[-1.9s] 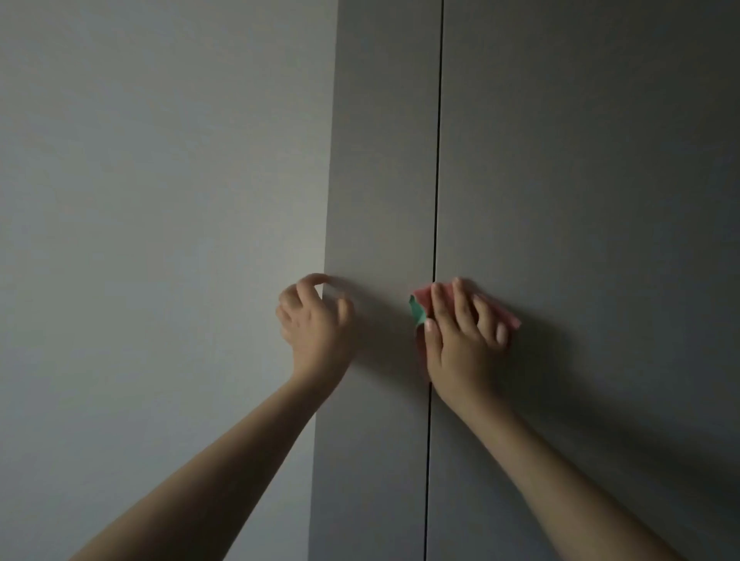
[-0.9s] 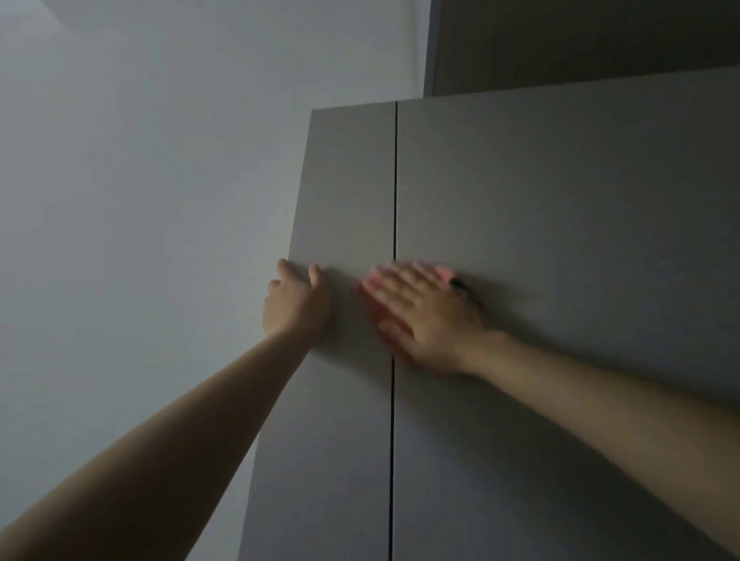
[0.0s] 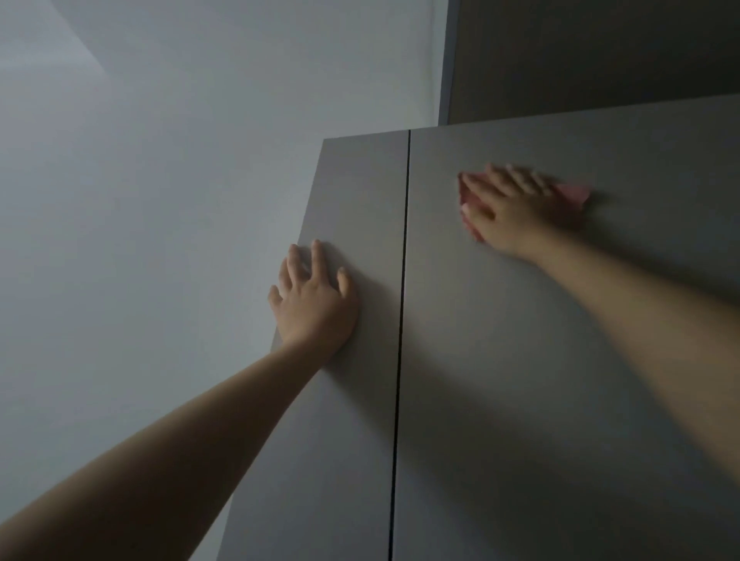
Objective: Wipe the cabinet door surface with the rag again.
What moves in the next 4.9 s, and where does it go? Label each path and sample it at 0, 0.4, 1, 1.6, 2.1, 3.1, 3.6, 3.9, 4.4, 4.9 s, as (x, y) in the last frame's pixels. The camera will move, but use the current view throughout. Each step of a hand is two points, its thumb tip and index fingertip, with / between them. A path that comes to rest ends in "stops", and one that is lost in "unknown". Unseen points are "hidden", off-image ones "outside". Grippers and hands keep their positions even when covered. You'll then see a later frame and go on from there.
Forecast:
pink and green rag: (518, 206) (610, 227) (582, 322) outside outside outside outside outside outside outside
left hand: (339, 267)/(313, 236) (412, 259)/(389, 229) (422, 264)/(394, 234) (585, 285)/(541, 247) (608, 289)/(548, 252) outside/(713, 275) outside/(712, 276) outside/(713, 274) outside/(715, 275) outside/(713, 275)
right hand: (466, 201)/(468, 168) (552, 222)/(554, 187) (527, 321)/(517, 276) outside/(728, 272) outside outside outside outside outside outside

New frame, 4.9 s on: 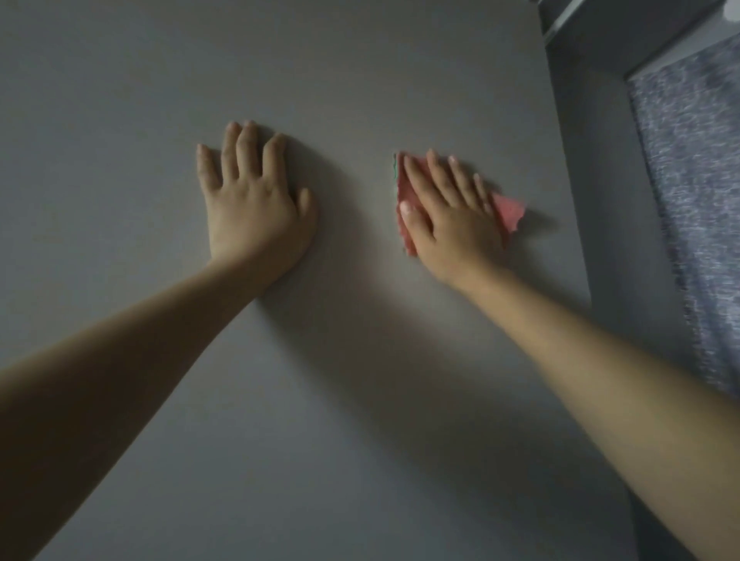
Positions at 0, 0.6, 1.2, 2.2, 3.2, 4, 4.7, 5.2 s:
pink and green rag: (451, 205) (385, 209) (303, 332) (98, 293) outside outside outside outside
left hand: (301, 190)/(273, 137) (211, 210)/(204, 155) (176, 212)/(169, 160) outside outside outside outside outside
right hand: (409, 201)/(412, 155) (327, 211)/(335, 160) (271, 347)/(240, 277) (21, 289)/(48, 217) outside outside outside outside

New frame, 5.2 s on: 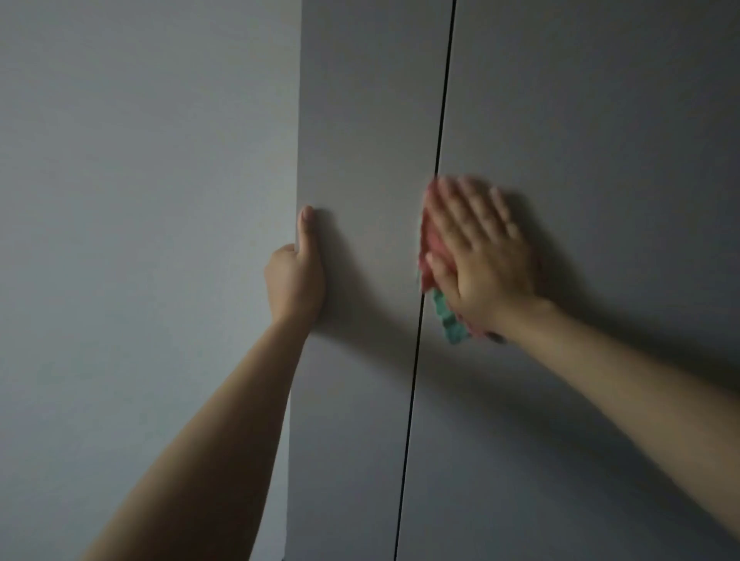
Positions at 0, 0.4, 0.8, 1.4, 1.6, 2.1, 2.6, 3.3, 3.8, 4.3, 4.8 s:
pink and green rag: (465, 254) (538, 283) (614, 283) outside (731, 345) outside outside outside outside (710, 361) (545, 364)
left hand: (301, 210)/(316, 262) (299, 210)/(318, 266) (299, 233)/(284, 242) (539, 260)/(492, 212) (567, 253)/(520, 209) outside/(731, 212) outside outside (692, 320)/(670, 260) (534, 335)/(511, 282) (390, 390)/(368, 340)
right hand: (431, 248)/(435, 189) (496, 274)/(507, 216) (573, 266)/(586, 212) outside (693, 346)/(679, 291) outside outside outside outside (641, 351)/(669, 293) (492, 369)/(487, 314)

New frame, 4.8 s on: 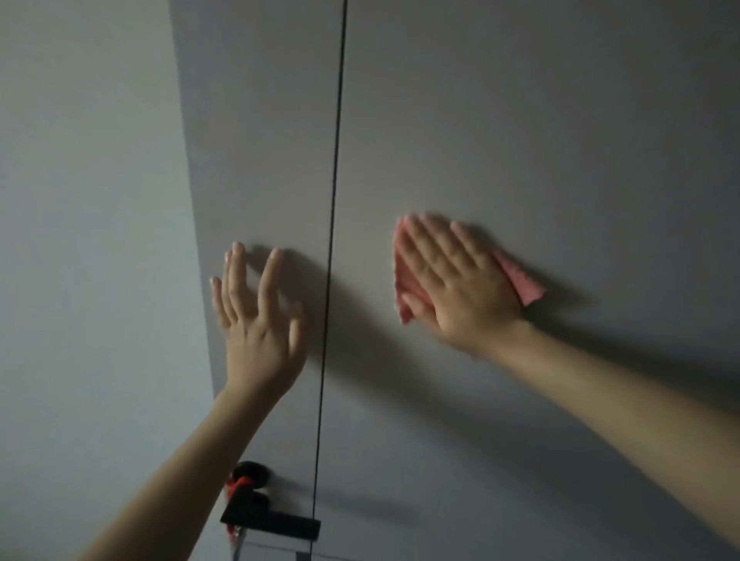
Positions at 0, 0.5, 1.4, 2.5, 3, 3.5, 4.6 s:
pink and green rag: (456, 278) (347, 320) (440, 455) (588, 469) (625, 507) (658, 522) (643, 530)
left hand: (296, 300)/(275, 249) (252, 368)/(234, 321) (342, 436)/(302, 404) (488, 465)/(470, 425) (526, 496)/(471, 428) (551, 520)/(530, 443) (512, 518)/(499, 475)
right hand: (403, 282)/(402, 223) (306, 326)/(296, 276) (406, 467)/(375, 437) (564, 455)/(605, 431) (593, 493)/(614, 459) (626, 506)/(644, 472) (628, 512)/(672, 489)

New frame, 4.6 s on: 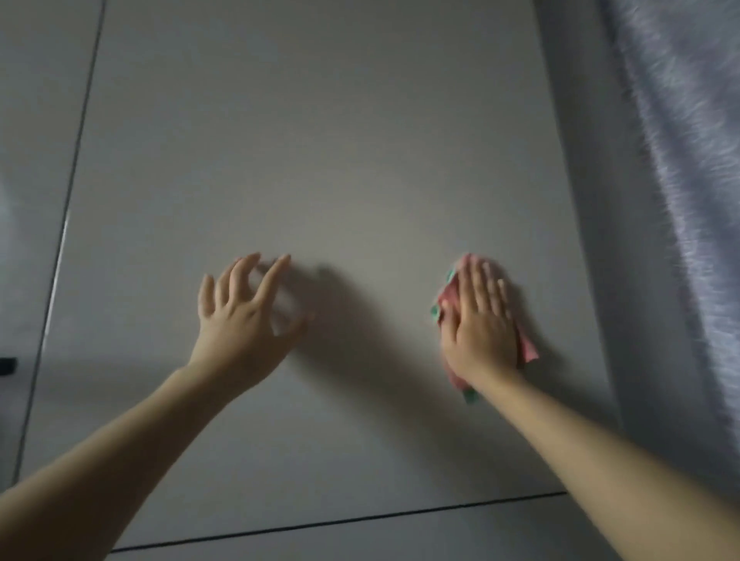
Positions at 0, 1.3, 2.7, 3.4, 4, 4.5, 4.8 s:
pink and green rag: (476, 326) (221, 518) (71, 424) outside outside outside outside
left hand: (316, 309)/(286, 251) (103, 430)/(71, 372) outside outside outside outside outside
right hand: (448, 302)/(469, 261) (181, 550)/(161, 505) outside outside outside outside outside

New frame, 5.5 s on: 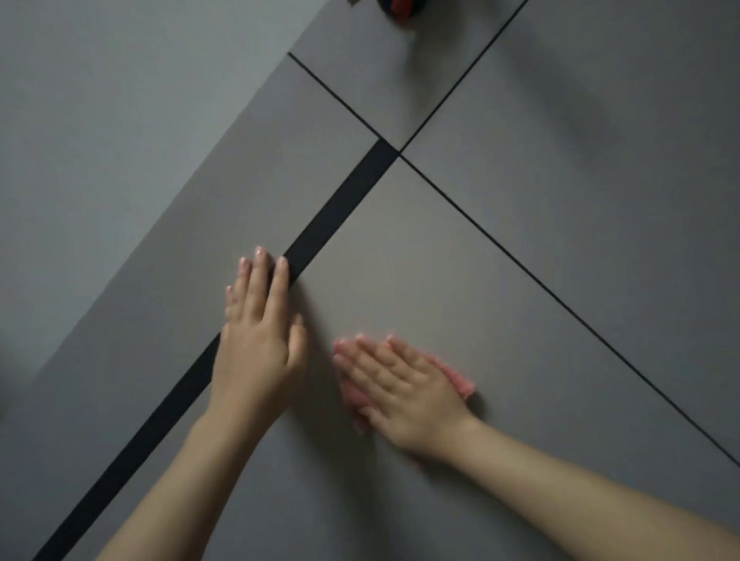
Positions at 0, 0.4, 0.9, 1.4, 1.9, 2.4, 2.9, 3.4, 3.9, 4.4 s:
pink and green rag: (395, 385) (448, 360) (512, 331) (569, 383) (591, 410) (660, 378) (711, 467) (724, 428) (715, 379) (738, 349)
left hand: (295, 315)/(280, 255) (345, 307)/(325, 252) (410, 327)/(393, 265) (466, 384)/(455, 321) (492, 417)/(485, 352) (565, 368)/(577, 313) (657, 344)/(684, 295) (667, 343)/(684, 293) (681, 337)/(686, 285) (685, 340)/(683, 288)
right hand: (360, 391)/(343, 348) (408, 352)/(408, 298) (476, 315)/(500, 265) (547, 353)/(594, 319) (594, 383)/(643, 367) (670, 353)/(716, 337) (715, 441)/outside (735, 399)/outside (695, 349)/outside (734, 314)/outside

